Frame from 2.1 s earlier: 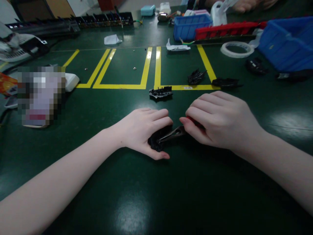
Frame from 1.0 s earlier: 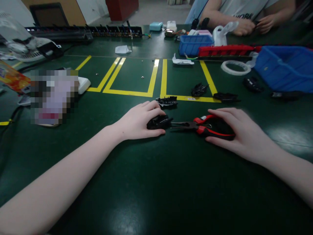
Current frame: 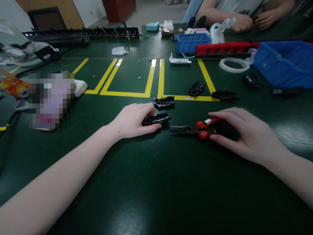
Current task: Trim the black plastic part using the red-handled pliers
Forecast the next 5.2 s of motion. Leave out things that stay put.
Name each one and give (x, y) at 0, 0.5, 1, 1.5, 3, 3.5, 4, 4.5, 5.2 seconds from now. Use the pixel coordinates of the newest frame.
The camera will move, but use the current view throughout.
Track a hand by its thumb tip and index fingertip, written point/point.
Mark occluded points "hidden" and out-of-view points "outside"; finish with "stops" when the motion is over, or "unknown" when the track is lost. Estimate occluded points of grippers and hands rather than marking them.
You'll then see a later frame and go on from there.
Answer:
red-handled long-nose pliers: (203, 129) (203, 131) (205, 131) (203, 139) (201, 147) stops
black plastic part: (156, 120) (157, 115) (158, 120) (163, 132) (165, 146) stops
left hand: (160, 126)/(151, 118) (160, 121)/(154, 110) (162, 126)/(155, 115) (168, 142)/(157, 129) (169, 156)/(163, 141) (170, 156)/(164, 141) (172, 155)/(163, 140) (170, 155)/(163, 140) (172, 158)/(163, 139)
right hand: (211, 135)/(207, 115) (211, 142)/(206, 115) (211, 139)/(210, 115) (210, 146)/(210, 121) (209, 157)/(202, 132) (209, 158)/(202, 133) stops

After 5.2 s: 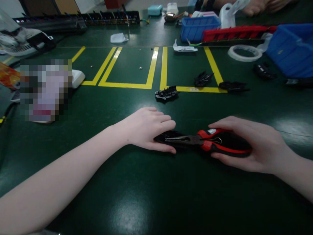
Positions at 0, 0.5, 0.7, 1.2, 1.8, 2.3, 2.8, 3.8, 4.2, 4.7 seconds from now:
black plastic part: (169, 139) (170, 137) (170, 136) stops
left hand: (176, 152)/(166, 133) (178, 148)/(165, 131) (177, 148)/(167, 132) (177, 149)/(166, 131) (177, 148)/(166, 132) (177, 148)/(166, 131) stops
right hand: (214, 151)/(209, 128) (214, 151)/(208, 128) (213, 148)/(209, 126) (214, 146)/(211, 123) (214, 145)/(210, 123) (212, 151)/(209, 126) (213, 149)/(210, 124) (214, 146)/(212, 126) stops

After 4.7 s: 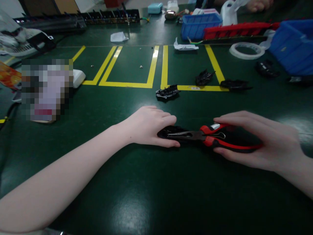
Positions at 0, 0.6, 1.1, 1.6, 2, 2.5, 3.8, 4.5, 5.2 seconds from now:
right hand: (214, 146)/(215, 122) (216, 145)/(216, 123) (216, 145)/(215, 125) (215, 147)/(211, 126) (213, 149)/(206, 127) (214, 148)/(208, 128) (217, 147)/(207, 127) (216, 147)/(208, 124) (215, 145)/(208, 122)

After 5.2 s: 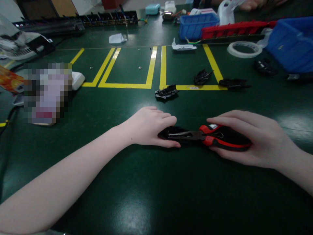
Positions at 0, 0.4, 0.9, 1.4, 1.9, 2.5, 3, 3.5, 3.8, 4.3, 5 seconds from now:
right hand: (215, 144)/(207, 121) (215, 143)/(210, 121) (217, 147)/(207, 125) (218, 148)/(208, 124) (217, 148)/(206, 126) (216, 145)/(207, 123) (217, 147)/(209, 125) (217, 146)/(206, 123) (217, 145)/(207, 120) (217, 147)/(208, 121) (217, 151)/(208, 125)

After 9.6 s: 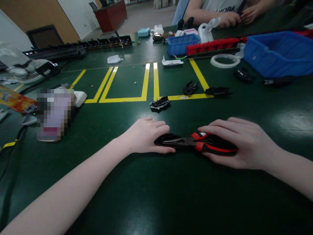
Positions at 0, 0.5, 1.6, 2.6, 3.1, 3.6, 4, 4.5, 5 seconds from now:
right hand: (207, 148)/(198, 130) (206, 145)/(199, 125) (206, 148)/(200, 129) (206, 148)/(199, 130) (206, 146)/(198, 126) stops

